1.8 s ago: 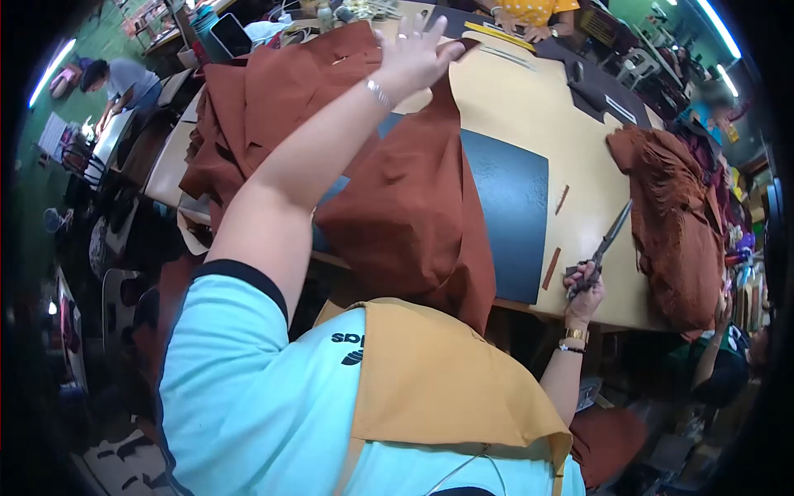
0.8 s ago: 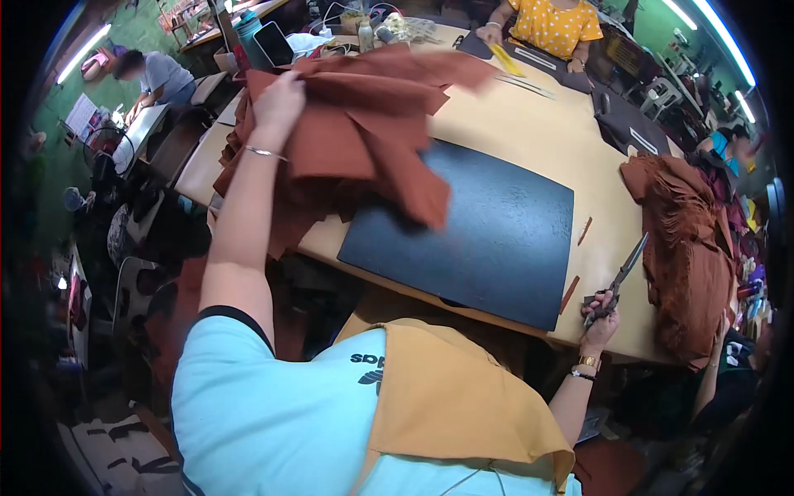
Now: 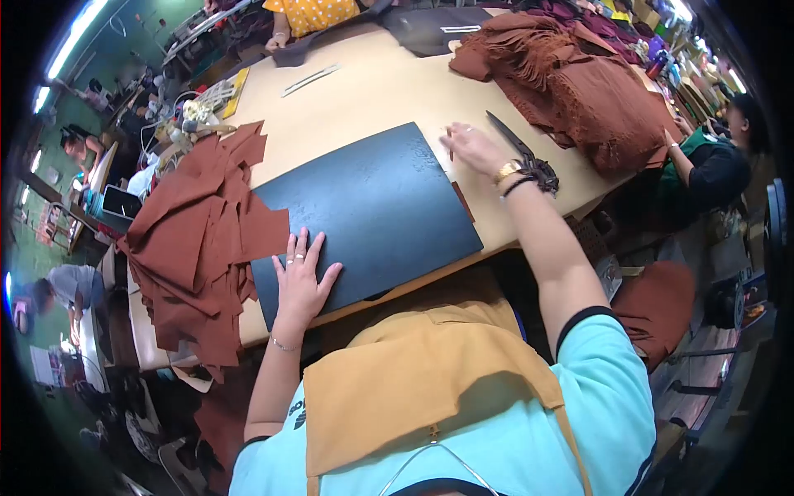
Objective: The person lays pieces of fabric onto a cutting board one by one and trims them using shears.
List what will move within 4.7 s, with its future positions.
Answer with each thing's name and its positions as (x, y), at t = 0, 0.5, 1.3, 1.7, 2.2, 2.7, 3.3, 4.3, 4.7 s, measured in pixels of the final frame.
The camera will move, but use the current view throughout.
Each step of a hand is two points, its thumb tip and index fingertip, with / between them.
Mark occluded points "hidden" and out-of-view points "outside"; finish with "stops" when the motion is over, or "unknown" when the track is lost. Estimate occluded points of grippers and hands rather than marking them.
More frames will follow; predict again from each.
rust-brown fabric piece: (651, 308) (651, 308) (661, 306) (658, 303) (598, 137) (330, 221) (378, 214) (249, 205) (298, 199)
left hand: (338, 266)/(320, 236) (336, 266)/(319, 237) (332, 264)/(320, 239) (331, 265)/(320, 239) (335, 267)/(317, 239) (284, 272)/(267, 246) (347, 161)/(338, 163) (250, 242)/(238, 224) (305, 220)/(289, 196)
right hand: (442, 141)/(447, 135) (504, 303)/(499, 272) (649, 319)/(648, 317) (661, 302)/(659, 306) (523, 139)/(517, 132) (429, 233)/(419, 234) (458, 210)/(448, 210) (400, 250)/(401, 236) (522, 133)/(528, 115)

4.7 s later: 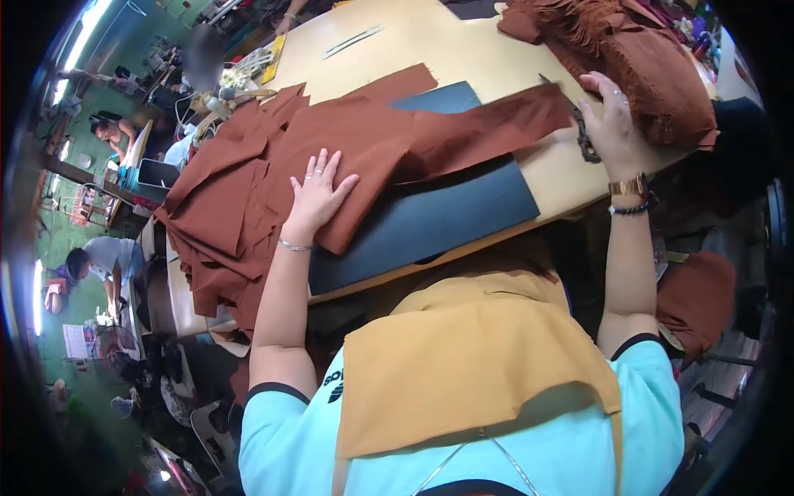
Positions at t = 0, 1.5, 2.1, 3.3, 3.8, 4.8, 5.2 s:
rust-brown fabric piece: (347, 155) (311, 196) (337, 181) stops
large metal shears: (579, 119) (582, 123) (589, 172) (543, 239) (537, 234) stops
left hand: (354, 179)/(336, 155) (297, 203)/(285, 161) (476, 197)/(480, 170) unknown
right hand: (581, 96)/(587, 78) (594, 150)/(597, 141) (597, 187)/(592, 196) (554, 268)/(557, 275) (546, 261)/(548, 269) (543, 248)/(541, 258) (543, 255)/(544, 261)

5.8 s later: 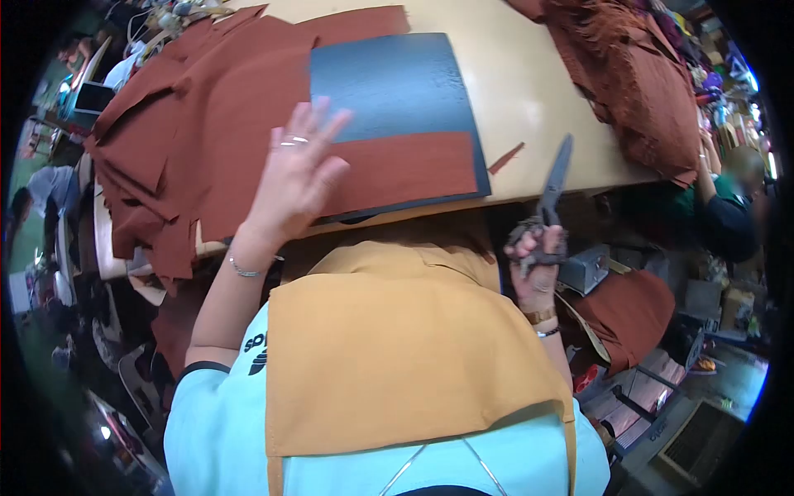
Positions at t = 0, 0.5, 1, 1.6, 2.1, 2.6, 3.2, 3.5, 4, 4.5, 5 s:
rust-brown fabric piece: (261, 112) (329, 96) (310, 63) (306, 86) (305, 91) (302, 96) hidden hidden hidden (318, 91) (311, 94)
large metal shears: (546, 213) (533, 190) (495, 205) (478, 218) (459, 203) (465, 210) (456, 201) (444, 191) (437, 191) (435, 198) (430, 192)
left hand: (348, 163)/(345, 113) (385, 164)/(385, 111) (339, 139)/(343, 87) (374, 220)/(397, 200) (381, 234)/(403, 214) (370, 179)/(362, 128) unknown
right hand: (558, 227)/(536, 235) (541, 213)/(521, 224) (508, 239)/(508, 251) (511, 257)/(509, 264) (491, 238)/(496, 248) (491, 247)/(498, 254) (482, 237)/(489, 244) (473, 224)/(480, 232) (467, 223)/(474, 232) (462, 232)/(467, 241) (454, 226)/(459, 237)

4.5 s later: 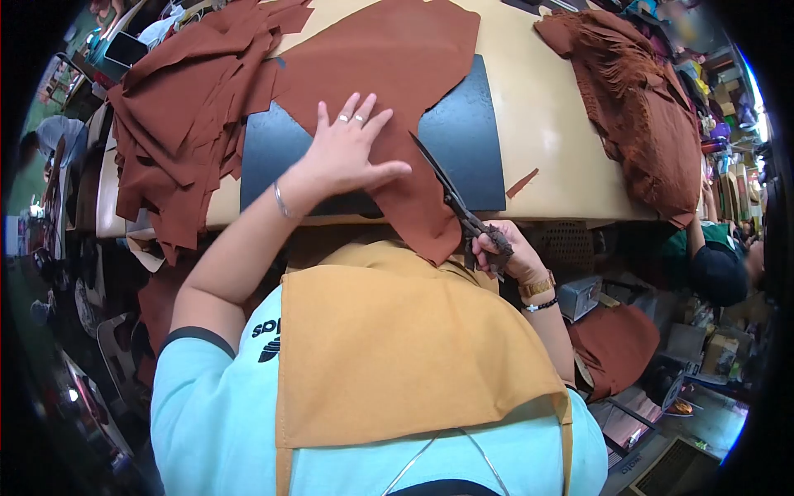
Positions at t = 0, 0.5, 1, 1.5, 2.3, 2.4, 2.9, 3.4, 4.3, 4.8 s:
rust-brown fabric piece: (370, 84) (362, 86) (355, 88) (341, 102) (339, 108) (340, 109) (342, 116) (345, 123) (347, 124) hidden
right hand: (478, 239)/(481, 249) (472, 232)/(473, 244) (472, 231)/(473, 243) (475, 236)/(476, 246) (475, 234)/(476, 248) (475, 228)/(474, 242) (474, 227)/(472, 242) (474, 229)/(471, 245) (472, 230)/(466, 246) (471, 222)/(465, 239)

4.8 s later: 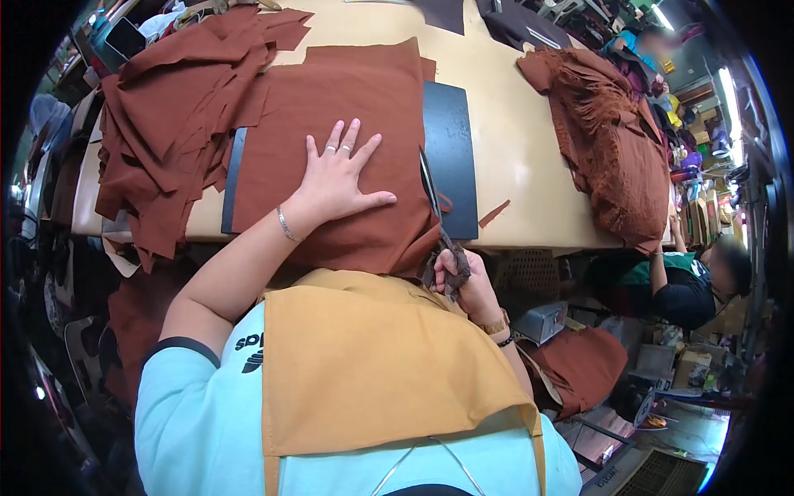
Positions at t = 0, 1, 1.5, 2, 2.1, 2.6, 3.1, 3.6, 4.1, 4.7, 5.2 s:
rust-brown fabric piece: hidden hidden (335, 158) (333, 163) (333, 163) (330, 162) (325, 164) hidden hidden (332, 180) (342, 182)
right hand: (446, 249)/(439, 265) (442, 239)/(435, 256) (449, 246)/(441, 262) (450, 232)/(441, 252) (447, 232)/(440, 251) (438, 233)/(435, 250) (438, 236)/(436, 253) (437, 235)/(434, 252) (436, 239)/(433, 256) (436, 246)/(433, 261) (434, 248)/(435, 265)

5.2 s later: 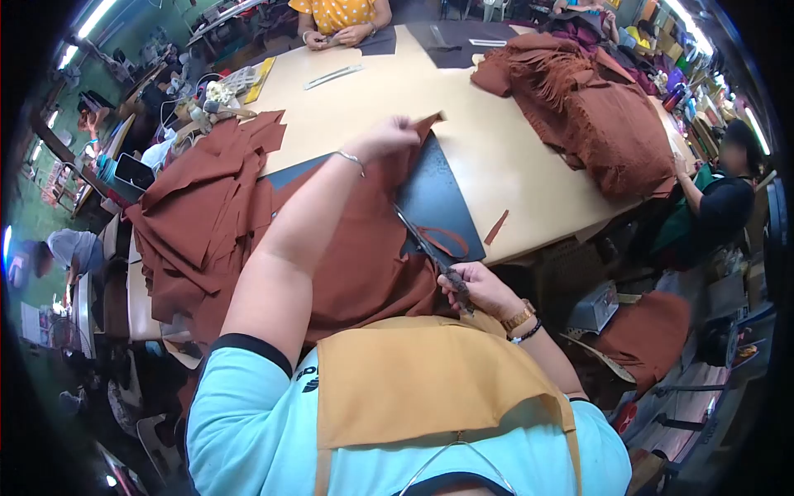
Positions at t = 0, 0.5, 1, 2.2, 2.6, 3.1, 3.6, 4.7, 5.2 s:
rust-brown fabric piece: (354, 248) (338, 257) hidden hidden hidden (359, 270) (362, 260) (377, 275) (382, 280)
left hand: (416, 139)/(412, 133) (364, 227)/(367, 173) unknown

